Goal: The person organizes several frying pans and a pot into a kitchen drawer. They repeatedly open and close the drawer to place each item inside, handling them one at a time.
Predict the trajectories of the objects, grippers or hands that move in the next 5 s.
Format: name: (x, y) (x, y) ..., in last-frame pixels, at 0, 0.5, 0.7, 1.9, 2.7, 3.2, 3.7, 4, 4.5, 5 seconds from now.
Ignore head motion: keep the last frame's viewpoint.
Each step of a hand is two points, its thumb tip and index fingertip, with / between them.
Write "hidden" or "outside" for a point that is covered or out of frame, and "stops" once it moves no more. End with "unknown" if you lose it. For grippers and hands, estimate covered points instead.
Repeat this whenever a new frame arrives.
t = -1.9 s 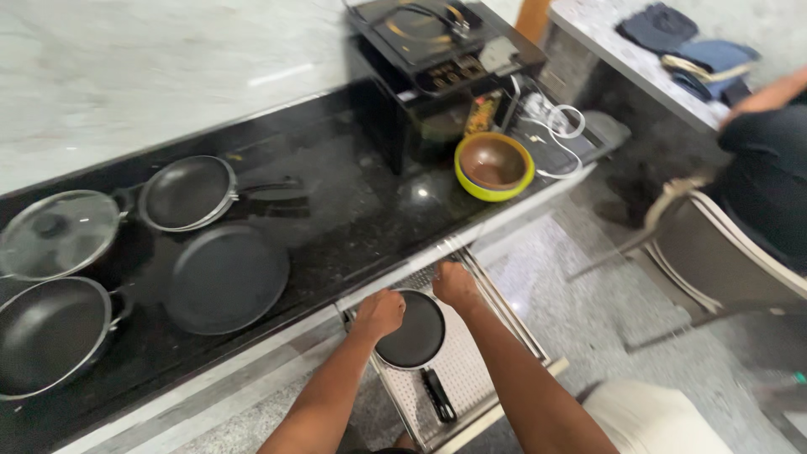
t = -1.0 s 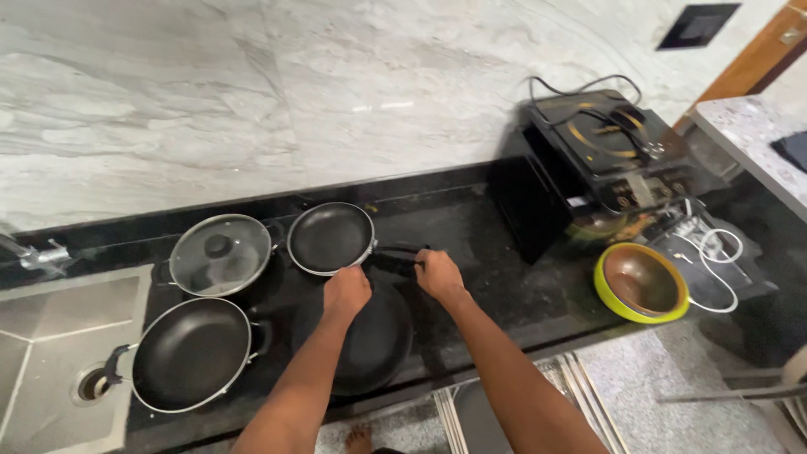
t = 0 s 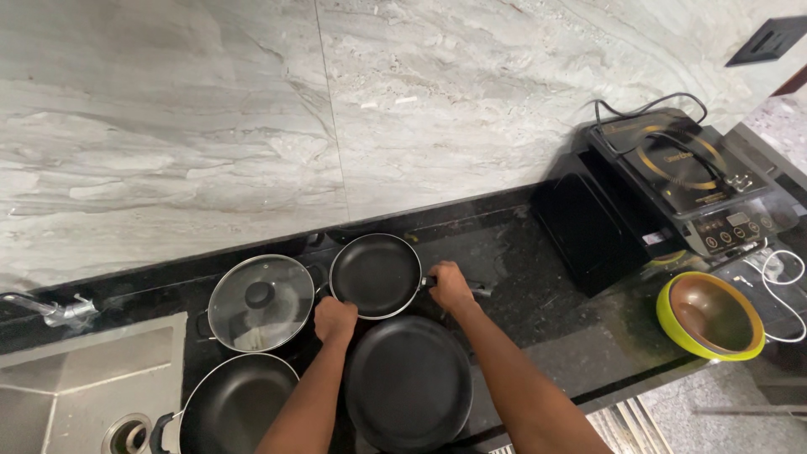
small black frying pan: (376, 274) (376, 270) (383, 267) (587, 324) (686, 412) (677, 447) (633, 440) (620, 430) (606, 419) (596, 408)
left hand: (348, 303)/(341, 308) (347, 296)/(340, 303) (350, 293)/(342, 301) (549, 327)/(539, 338) (648, 406)/(632, 410) (641, 440)/(626, 442) (603, 443)/(587, 438) (593, 440)/(581, 424) (568, 434)/(566, 409) (542, 412)/(531, 386)
right hand: (435, 290)/(431, 276) (433, 287)/(432, 273) (440, 289)/(439, 276) (635, 379)/(644, 366) outside outside outside outside outside outside/(632, 453)

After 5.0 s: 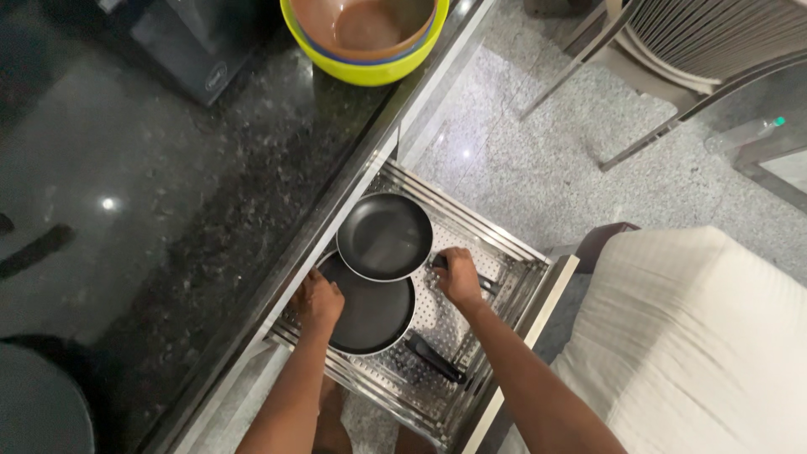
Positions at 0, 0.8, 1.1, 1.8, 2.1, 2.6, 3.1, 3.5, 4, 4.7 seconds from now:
wide shallow black frying pan: (362, 304) (367, 334) (364, 336) (363, 335) (368, 333) (368, 305) (363, 299) (365, 299) (371, 327) (370, 342)
small black frying pan: (385, 236) (360, 276) (360, 281) (358, 282) (359, 280) (364, 240) (368, 228) (373, 235) (368, 268) (365, 290)
left hand: (333, 284)/(309, 266) (316, 279)/(312, 280) (318, 290)/(313, 290) (321, 293)/(313, 294) (317, 291)/(313, 295) (312, 263)/(309, 259) (309, 264)/(311, 256) (319, 290)/(294, 269) (311, 296)/(302, 288) (323, 287)/(315, 287)
right hand: (438, 271)/(441, 255) (422, 273)/(414, 260) (422, 271)/(413, 259) (418, 270)/(411, 256) (420, 266)/(409, 255) (421, 249)/(417, 239) (427, 250)/(424, 236) (434, 257)/(431, 243) (433, 277)/(425, 263) (428, 301)/(420, 282)

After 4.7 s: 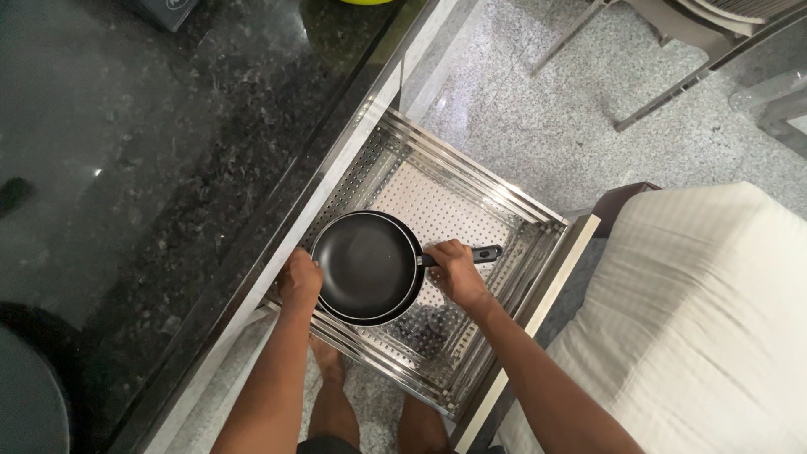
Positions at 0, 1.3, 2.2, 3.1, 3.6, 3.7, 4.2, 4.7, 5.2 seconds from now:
steel basket drawer: (424, 272) (424, 272) (424, 272) (424, 272) (433, 251) (435, 263) (433, 284) (406, 271) (361, 255)
wide shallow black frying pan: (369, 320) (368, 259) (368, 246) (362, 210) stops
small black frying pan: (364, 265) (362, 257) (363, 248) (350, 260) (351, 265) (284, 266) stops
left hand: (318, 263)/(309, 263) (467, 251)/(455, 249) (448, 287)/(435, 279) (407, 271)/(413, 247) (426, 283)/(425, 263) (434, 291)/(432, 278) (487, 382)/(502, 345) (451, 355)/(455, 327) (378, 357)/(389, 302)
right hand: (432, 276)/(423, 256) (542, 259)/(548, 221) (546, 256)/(553, 219) (547, 254)/(554, 218) (524, 303)/(529, 301) (522, 303)/(520, 304) (512, 325)/(505, 322) (476, 302)/(469, 305) (415, 278)/(399, 266)

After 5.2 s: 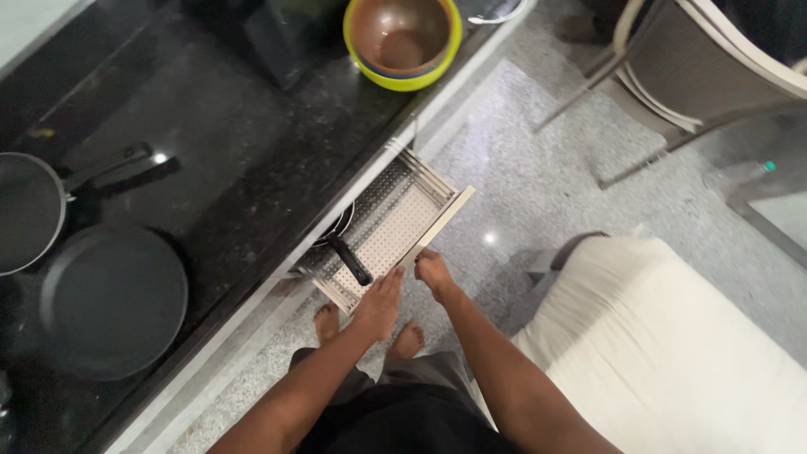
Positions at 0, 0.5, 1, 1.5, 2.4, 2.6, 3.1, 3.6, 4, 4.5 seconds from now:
steel basket drawer: (382, 236) (371, 227) (364, 217) (354, 201) hidden hidden (360, 206) (370, 221) (373, 228) (386, 227)
left hand: (383, 319)/(397, 279) (375, 322)/(364, 282) (359, 313)/(355, 275) (337, 279)/(326, 240) (334, 269)/(321, 233) (337, 270)/(323, 236) (348, 290)/(339, 258) (376, 320)/(361, 289) (385, 308)/(385, 294) (371, 304)/(375, 306)
right hand: (420, 266)/(409, 256) (418, 263)/(405, 233) (402, 249)/(390, 218) (385, 213)/(366, 188) (383, 211)/(372, 191) (377, 206)/(374, 191) (389, 220)/(386, 201) (413, 245)/(408, 222) (429, 260)/(423, 234) (434, 271)/(436, 249)

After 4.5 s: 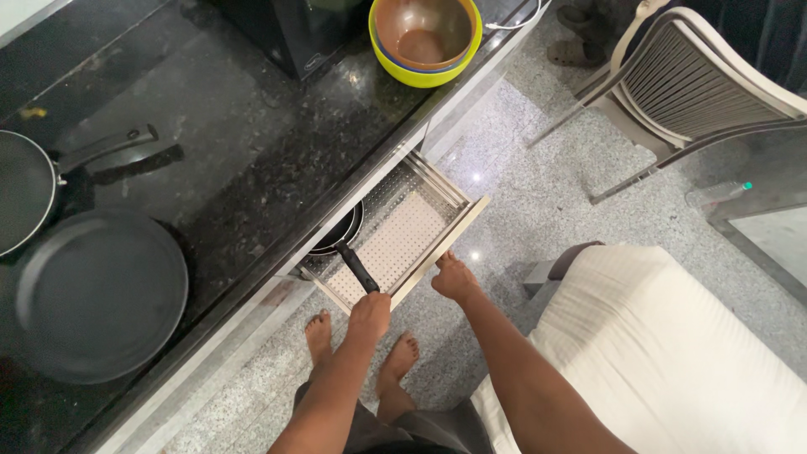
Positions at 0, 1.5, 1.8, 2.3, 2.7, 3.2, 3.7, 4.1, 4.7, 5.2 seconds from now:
steel basket drawer: (391, 233) (420, 274) stops
small speckled black frying pan: (13, 193) (13, 193) (13, 193) (13, 193) (13, 193) (13, 193) (19, 215) (18, 218) (28, 213) (29, 214)
left hand: (377, 311)/(380, 313) (359, 264)/(367, 241) (323, 272)/(325, 249) (168, 231)/(158, 211) (19, 243)/outside outside outside outside outside/(6, 280) outside/(7, 281)
right hand: (439, 279)/(441, 257) (475, 286)/(486, 263) (391, 205)/(391, 177) (199, 208)/(193, 194) (96, 203)/(93, 186) (92, 199)/(74, 175) (135, 194)/(110, 166) (156, 207)/(122, 171) (163, 214)/(126, 171) (159, 216)/(124, 173)

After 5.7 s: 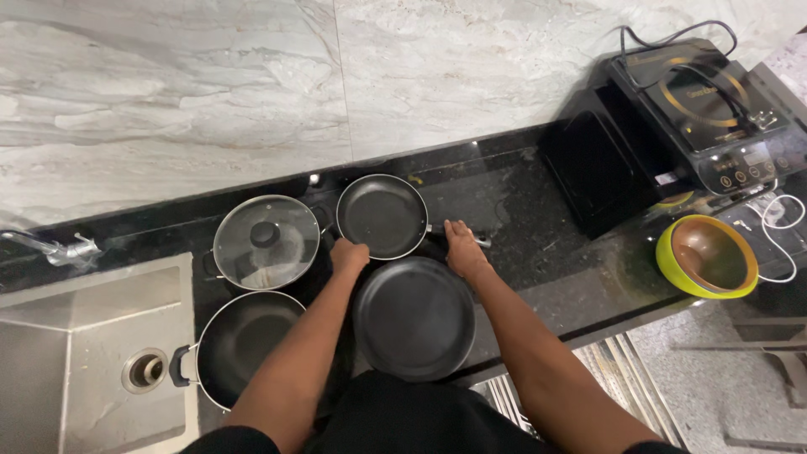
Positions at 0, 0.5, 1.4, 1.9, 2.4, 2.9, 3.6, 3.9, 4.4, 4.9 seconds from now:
small speckled black frying pan: (382, 217) (382, 215) (384, 212) (441, 206) (561, 270) (630, 346) (641, 405) (605, 405) (576, 391) (564, 384)
left hand: (360, 254)/(356, 255) (380, 241)/(347, 243) (353, 237)/(354, 243) (407, 225)/(409, 229) (516, 270)/(516, 276) (581, 335)/(581, 338) (596, 394)/(590, 398) (562, 395)/(554, 395) (553, 410)/(540, 401) (549, 420)/(536, 389)
right hand: (450, 253)/(448, 221) (452, 256)/(447, 222) (464, 250)/(465, 239) (517, 266)/(518, 254) (617, 356)/(627, 346) (662, 426)/(678, 437) outside outside outside (586, 445)/(597, 453)

